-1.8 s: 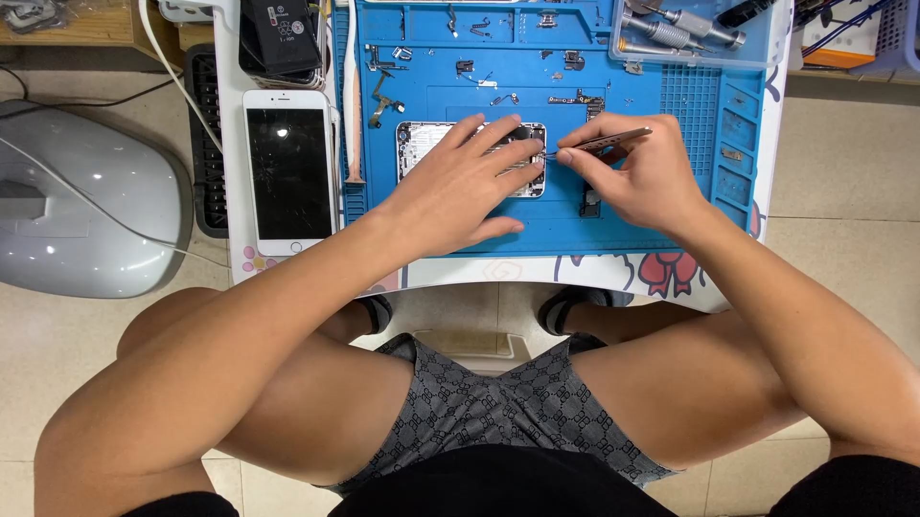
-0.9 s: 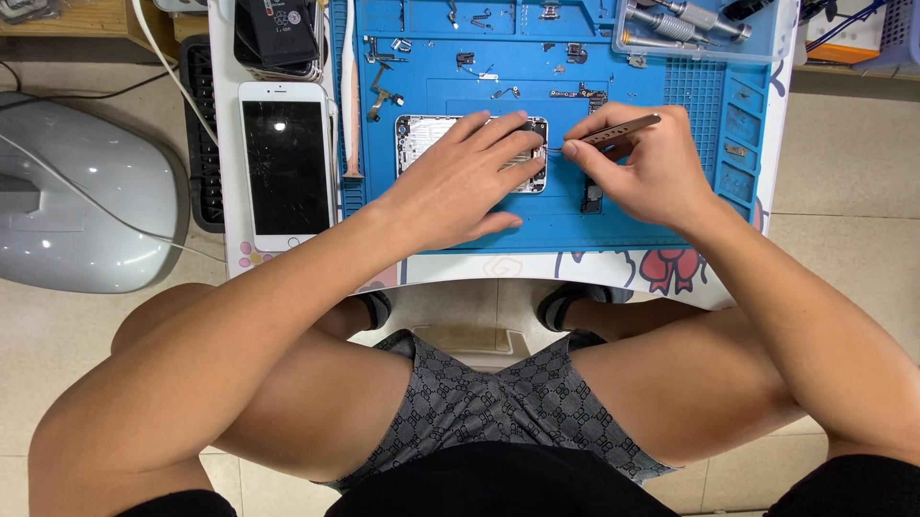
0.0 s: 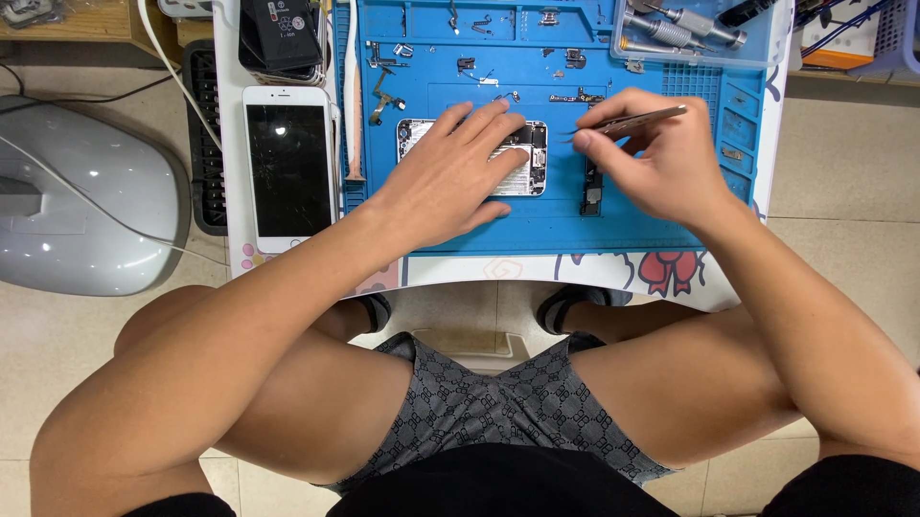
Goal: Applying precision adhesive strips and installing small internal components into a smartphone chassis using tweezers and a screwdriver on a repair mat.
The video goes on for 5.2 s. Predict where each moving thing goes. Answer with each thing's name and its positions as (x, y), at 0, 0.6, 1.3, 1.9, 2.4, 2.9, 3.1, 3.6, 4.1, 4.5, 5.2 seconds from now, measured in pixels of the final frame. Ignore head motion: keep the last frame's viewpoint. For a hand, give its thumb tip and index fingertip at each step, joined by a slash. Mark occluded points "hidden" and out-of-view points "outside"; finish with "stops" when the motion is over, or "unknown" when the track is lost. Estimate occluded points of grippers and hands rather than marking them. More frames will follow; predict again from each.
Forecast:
metal tweezers: (627, 122) (712, 170) (678, 209) (676, 166) stops
gray precision screwdriver: (691, 22) (691, 22) (691, 22) (691, 22) (697, 21) outside (710, 70) (598, 125) (596, 107) (578, 119) (570, 124)
right hand: (577, 134)/(578, 129) (721, 161)/(704, 153) (718, 188)/(685, 188) (734, 27)/(730, 17) (721, 27)/(723, 18) (775, 5)/(766, 5) (738, 54)/(727, 37) (580, 137)/(591, 72) (577, 135)/(607, 64) (566, 140)/(582, 88) (561, 146)/(571, 96)

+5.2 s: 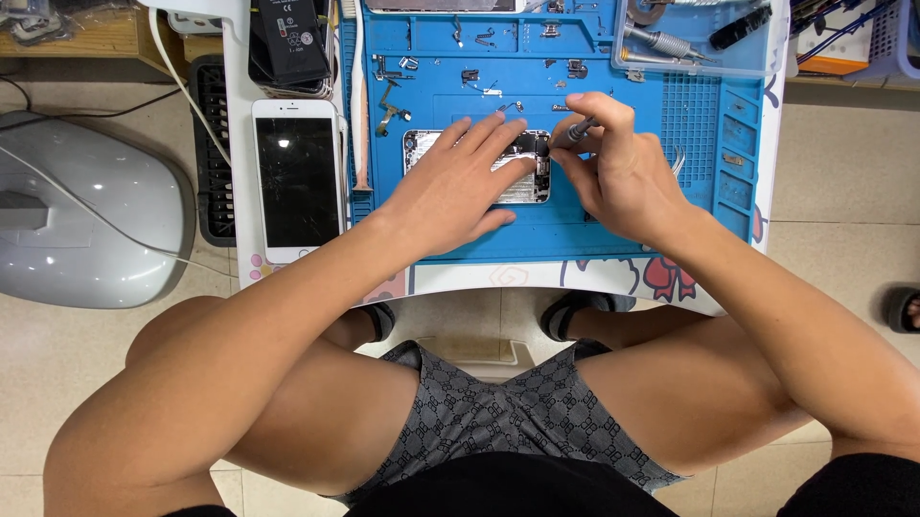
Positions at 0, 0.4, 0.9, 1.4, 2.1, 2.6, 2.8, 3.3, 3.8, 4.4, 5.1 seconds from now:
gray precision screwdriver: (575, 132) (573, 132) (573, 132) (568, 138) (566, 140) (572, 135) (571, 132) (558, 142) (562, 143) (570, 140) (567, 133)
right hand: (564, 153)/(574, 104) (563, 151)/(571, 106) (562, 151)/(572, 106) (560, 152)/(565, 109) (555, 141)/(551, 113) (560, 133)/(559, 104) (566, 130)/(555, 102) (559, 134)/(553, 114) (562, 132)/(556, 114) (572, 128)/(568, 106) (570, 129)/(557, 102)

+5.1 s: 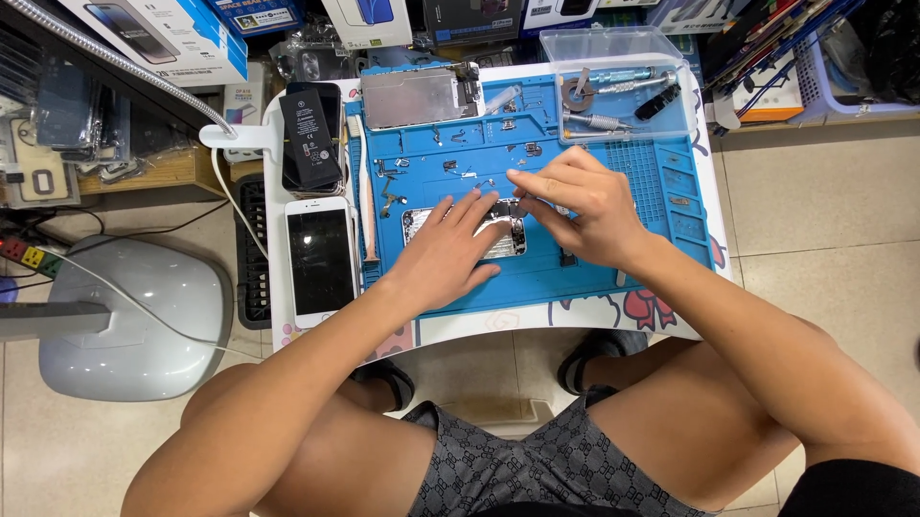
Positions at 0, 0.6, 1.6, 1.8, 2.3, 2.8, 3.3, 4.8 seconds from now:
gray precision screwdriver: (520, 198) (523, 204) (533, 203) (532, 202) (533, 202) (535, 200) (533, 201) (574, 165)
white wireless earbud: hidden hidden hidden hidden (346, 297) (342, 275) hidden (338, 260)
left hand: (498, 268)/(505, 230) (496, 245)/(500, 222) unknown
right hand: (524, 195)/(508, 177) (527, 192)/(516, 181) (540, 194)/(530, 183) (538, 194)/(529, 183) (534, 199)/(528, 181) (536, 190)/(524, 179) (534, 190)/(524, 182) (599, 149)/(606, 148)

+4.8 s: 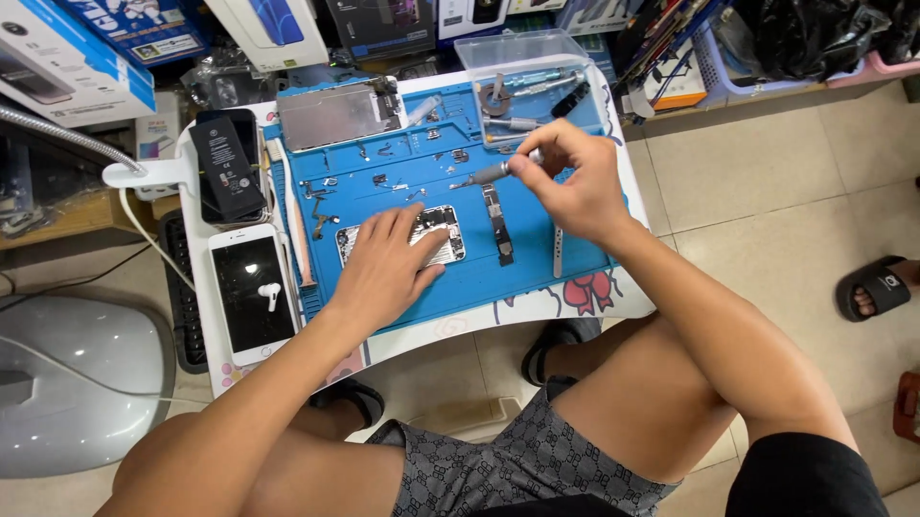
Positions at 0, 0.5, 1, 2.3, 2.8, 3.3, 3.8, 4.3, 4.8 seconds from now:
metal tweezers: (558, 247) (558, 247) (558, 247) (558, 247) (558, 247) (558, 247) (559, 244) (571, 235) (544, 215)
gray precision screwdriver: (493, 172) (598, 96) (563, 107) (555, 119) (544, 119) stops
right hand: (511, 155)/(517, 154) (615, 106)/(611, 90) (580, 113)/(571, 99) (575, 124)/(570, 114) (589, 215)/(583, 197) (577, 217)/(579, 209) (549, 218)/(564, 216) (556, 209)/(557, 207) (540, 183)/(518, 171)

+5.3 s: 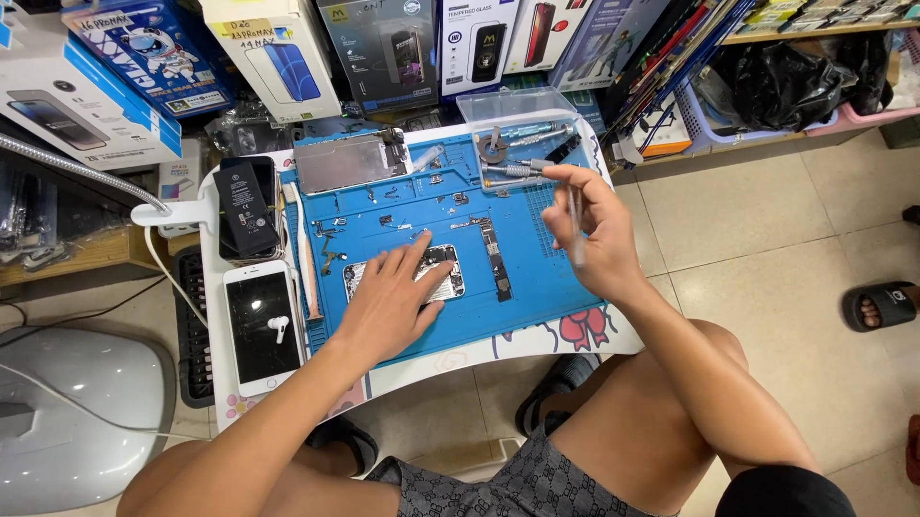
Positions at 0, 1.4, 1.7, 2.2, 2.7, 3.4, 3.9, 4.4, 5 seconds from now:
metal tweezers: (575, 224) (552, 314) (534, 326) (504, 322) stops
left hand: (439, 303)/(449, 268) (461, 332)/(456, 326) (441, 335)/(442, 323) (439, 338)/(443, 321) (439, 336)/(444, 322) (452, 323)/(450, 321) (451, 322)/(450, 319) (441, 324)/(441, 308) (440, 325)/(445, 311)
right hand: (544, 212)/(544, 174) (520, 313)/(521, 305) (502, 329)/(502, 321) (481, 323)/(475, 319) stops

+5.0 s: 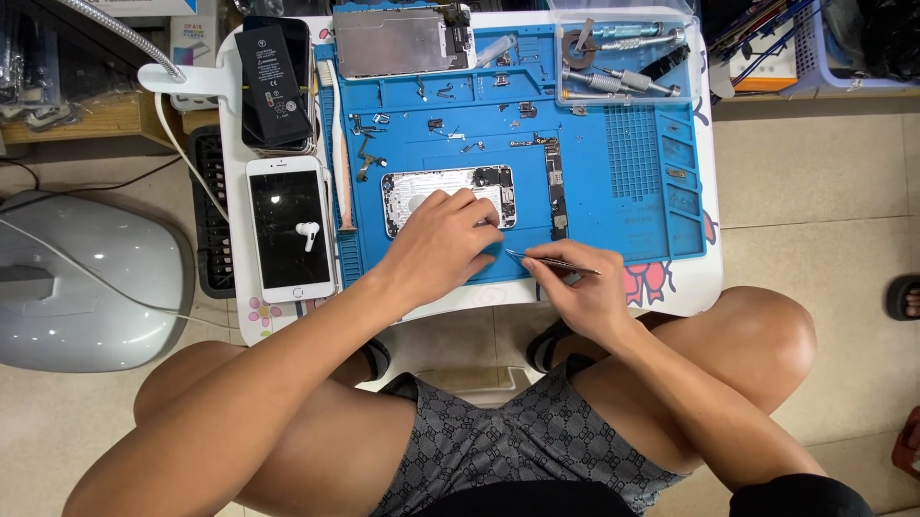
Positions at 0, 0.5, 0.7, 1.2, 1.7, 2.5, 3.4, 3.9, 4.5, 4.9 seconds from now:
metal tweezers: (555, 263) (560, 268) (564, 265) (656, 259) (675, 179) (594, 184) (590, 189) (568, 174) (609, 194) (600, 203)
left hand: (485, 258)/(492, 244) (503, 257)/(503, 257) (503, 253)/(503, 253) (502, 236)/(506, 235) (499, 228)/(505, 227) (501, 212)/(506, 213) (501, 215)/(506, 213) (502, 213)/(507, 210) (493, 201)/(505, 198) (496, 202)/(507, 202)
right hand: (530, 260)/(524, 256) (531, 264)/(524, 261) (535, 259)/(529, 254) (591, 247)/(596, 236) (622, 164)/(622, 164) (537, 181)/(538, 184) (552, 182)/(554, 184) (545, 177)/(540, 174) (560, 195)/(553, 185) (551, 206)/(544, 196)

